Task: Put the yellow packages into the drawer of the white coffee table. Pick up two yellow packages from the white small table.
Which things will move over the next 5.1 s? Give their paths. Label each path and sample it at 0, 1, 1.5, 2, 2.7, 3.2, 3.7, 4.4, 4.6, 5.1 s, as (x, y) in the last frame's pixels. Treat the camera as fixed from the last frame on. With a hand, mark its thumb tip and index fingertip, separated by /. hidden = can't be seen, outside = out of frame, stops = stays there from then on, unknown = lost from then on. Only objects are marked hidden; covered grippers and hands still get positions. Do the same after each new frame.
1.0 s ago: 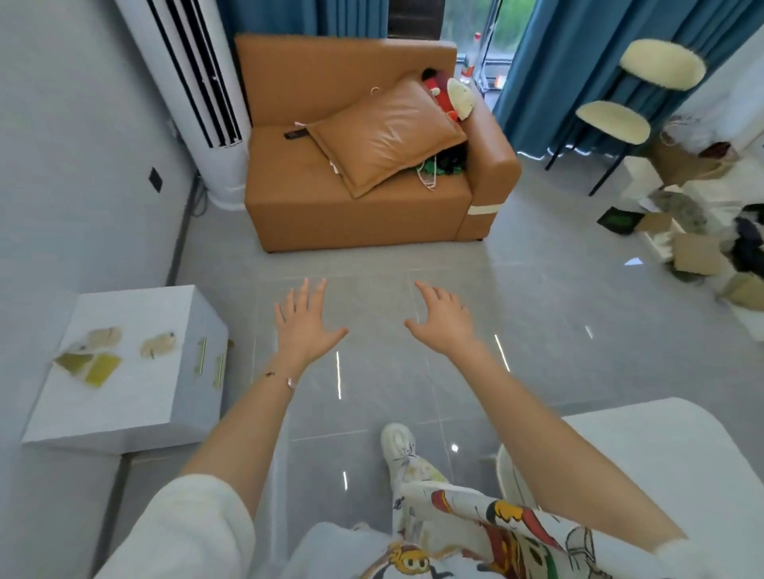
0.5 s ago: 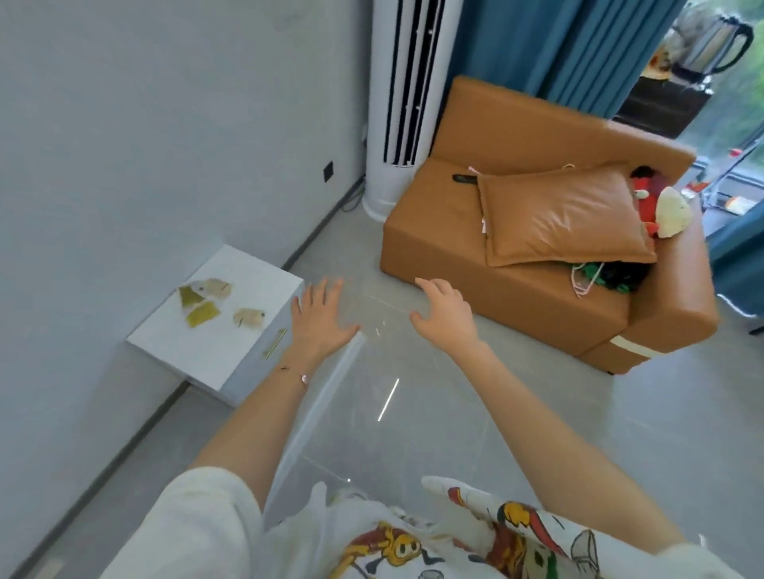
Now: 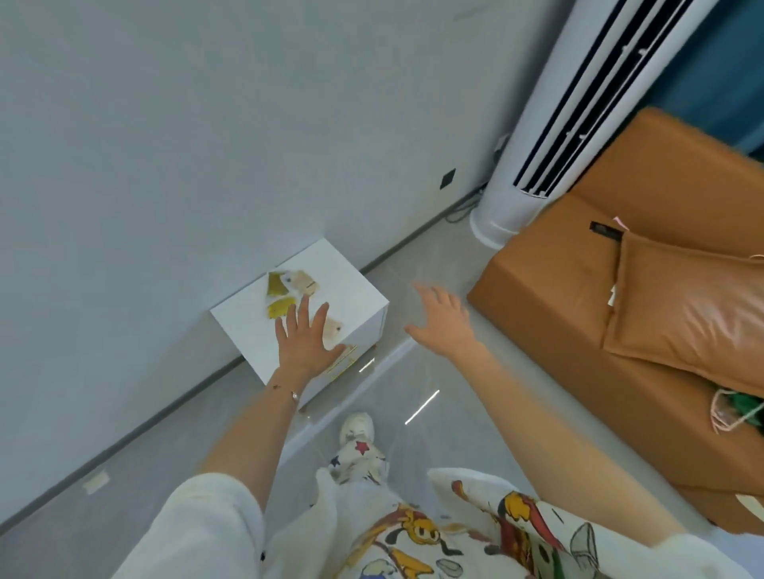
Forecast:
bunch of yellow packets: (279, 296) (279, 296) (283, 293) (288, 297) (224, 343) (140, 535) outside outside outside outside
bunch of beige packets: (313, 301) (313, 301) (308, 294) (313, 304) (281, 312) (191, 438) outside outside outside outside
left hand: (344, 342)/(323, 302) (284, 308)/(261, 296) (289, 301)/(261, 291) (289, 302)/(280, 304) (227, 342)/(219, 350) (145, 532)/(131, 555) outside outside outside outside
right hand: (408, 325)/(421, 280) (319, 326)/(315, 291) (313, 294)/(308, 269) (312, 302)/(315, 297) (273, 303)/(272, 294) (178, 434)/(160, 424) outside outside outside outside

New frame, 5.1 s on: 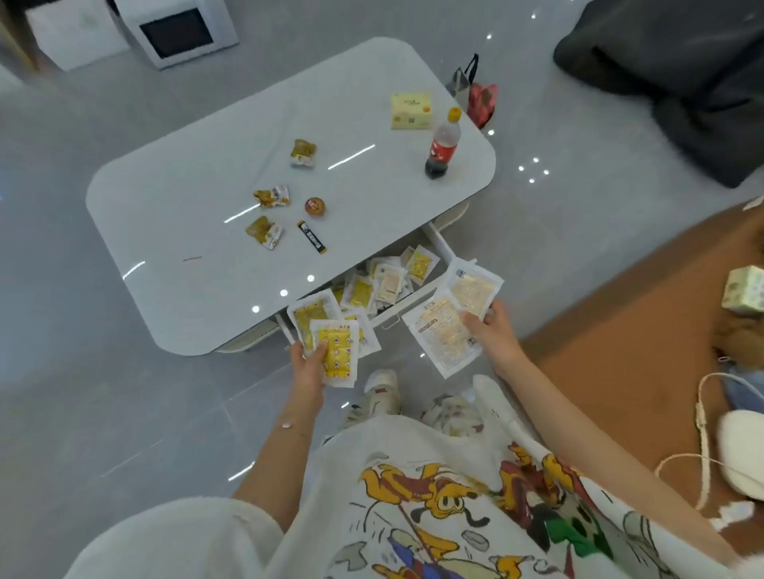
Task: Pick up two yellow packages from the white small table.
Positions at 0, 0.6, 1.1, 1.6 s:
bunch of yellow packets: (330, 335) (350, 303) (359, 293) (358, 281)
bunch of beige packets: (455, 315) (427, 267) (415, 260) (411, 252)
left hand: (327, 344)/(314, 338) (351, 309)/(338, 314) (354, 292)/(342, 300) (356, 294)/(339, 290)
right hand: (462, 312)/(476, 302) (430, 268)/(436, 258) (418, 264)/(420, 257) (412, 259)/(422, 252)

